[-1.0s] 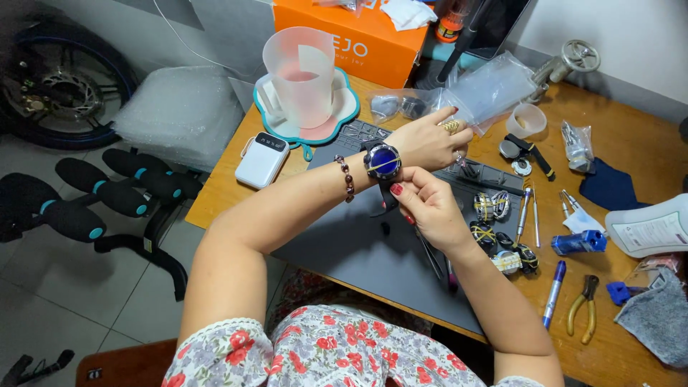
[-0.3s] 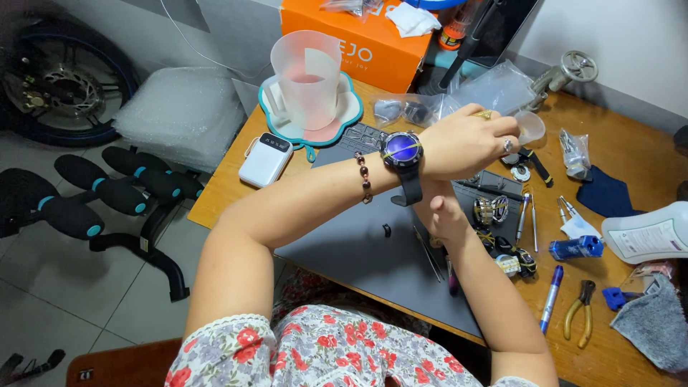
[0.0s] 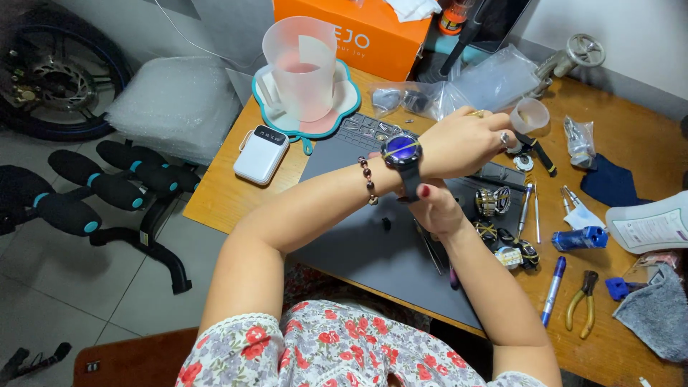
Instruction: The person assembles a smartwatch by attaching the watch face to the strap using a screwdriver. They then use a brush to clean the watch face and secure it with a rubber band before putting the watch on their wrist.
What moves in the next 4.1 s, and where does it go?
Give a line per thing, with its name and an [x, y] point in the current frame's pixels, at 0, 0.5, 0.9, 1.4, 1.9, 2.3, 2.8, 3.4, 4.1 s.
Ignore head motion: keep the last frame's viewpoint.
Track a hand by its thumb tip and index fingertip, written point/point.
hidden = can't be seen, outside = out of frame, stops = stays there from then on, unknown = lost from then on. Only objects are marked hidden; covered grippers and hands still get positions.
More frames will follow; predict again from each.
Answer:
black smartwatch with a yellow rubber band: [403, 155] [354, 169] stops
left hand: [500, 147]/[500, 147] [433, 147]/[442, 142] [428, 143]/[439, 138] [426, 145]/[442, 141] [429, 151]/[443, 146] stops
right hand: [412, 176]/[395, 157] [371, 183]/[369, 202] [378, 186]/[374, 179] [362, 203]/[374, 198] [368, 209]/[371, 202] [368, 206]/[373, 201] [371, 209]/[377, 197] [368, 194]/[375, 193] [364, 186]/[372, 195]

